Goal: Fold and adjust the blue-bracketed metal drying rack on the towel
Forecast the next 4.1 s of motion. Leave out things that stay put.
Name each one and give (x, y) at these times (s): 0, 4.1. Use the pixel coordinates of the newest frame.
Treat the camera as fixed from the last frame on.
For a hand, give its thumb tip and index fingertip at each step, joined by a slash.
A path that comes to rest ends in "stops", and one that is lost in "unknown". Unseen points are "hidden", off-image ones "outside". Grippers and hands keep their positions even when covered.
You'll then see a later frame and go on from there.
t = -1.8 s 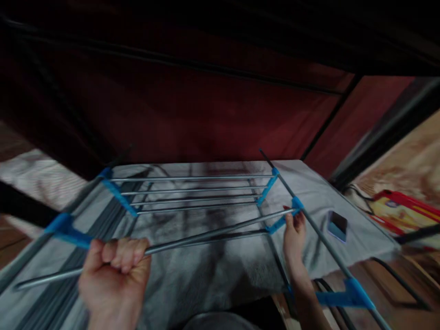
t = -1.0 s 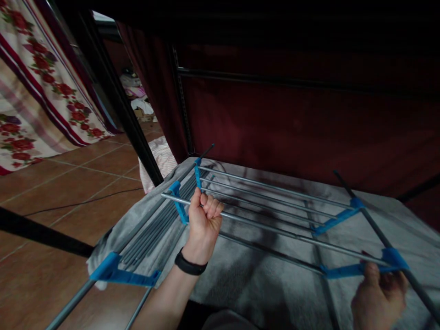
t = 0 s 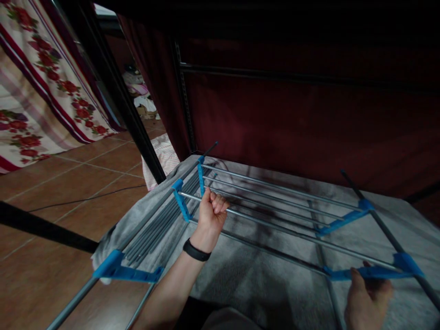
silver metal rod: (263, 223) (244, 214)

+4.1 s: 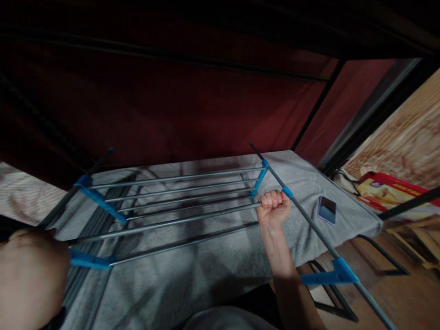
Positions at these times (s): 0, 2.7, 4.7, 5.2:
right hand: (282, 192)/(281, 205) (262, 225)/(266, 219) (229, 245)/(226, 249) (230, 245)/(225, 248)

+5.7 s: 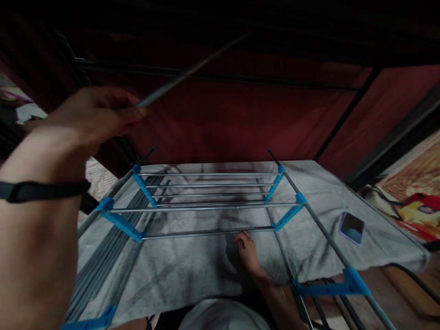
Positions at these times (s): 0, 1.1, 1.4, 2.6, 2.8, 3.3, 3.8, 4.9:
silver metal rod: (148, 100) (196, 254) (195, 246) (200, 244) (201, 244) (202, 241) (202, 237) (212, 234)
left hand: (140, 91)/(151, 109) (196, 256)/(199, 253) (197, 247)/(201, 243) (198, 249)/(198, 245) (199, 248)/(199, 244) (200, 245)/(201, 241) (201, 241)/(201, 237) (202, 238)/(204, 236)
right hand: (241, 242)/(235, 244) (252, 236)/(252, 238) (260, 233)/(259, 229) (263, 228)/(263, 227) (265, 227)/(265, 225) (266, 226)/(266, 223) (267, 226)/(267, 224) (251, 233)/(252, 232)

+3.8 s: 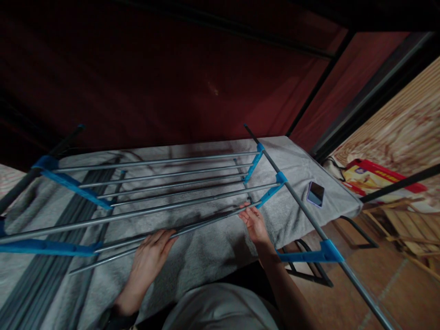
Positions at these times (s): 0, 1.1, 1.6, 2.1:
silver metal rod: (176, 235) (189, 228) (184, 229) (189, 227)
left hand: (175, 240)/(176, 234) (176, 236)/(179, 232) (111, 251)/(113, 245) (50, 244)/(75, 241)
right hand: (247, 208)/(246, 206) (231, 219)/(232, 217) stops

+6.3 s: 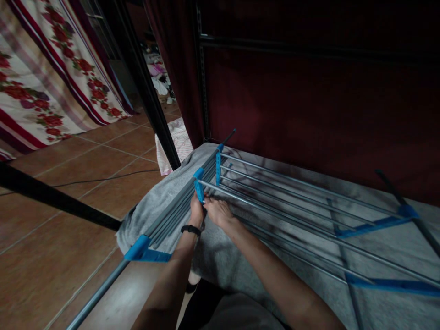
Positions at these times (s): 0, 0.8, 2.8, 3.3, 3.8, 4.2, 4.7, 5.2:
silver metal rod: (271, 236) (269, 232) (256, 224) stops
right hand: (206, 204)/(205, 204) (221, 212)/(221, 210) (229, 214)/(232, 212) (272, 253)/(265, 246) (350, 286)/(354, 276) (346, 285)/(348, 272) (342, 274)/(350, 275) (342, 275)/(350, 277)

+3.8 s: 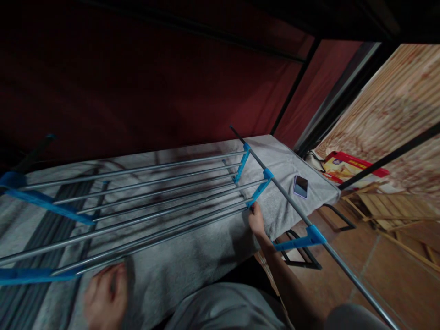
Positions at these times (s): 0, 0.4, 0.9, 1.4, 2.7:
left hand: (134, 275)/(136, 258) (158, 246)/(159, 240) stops

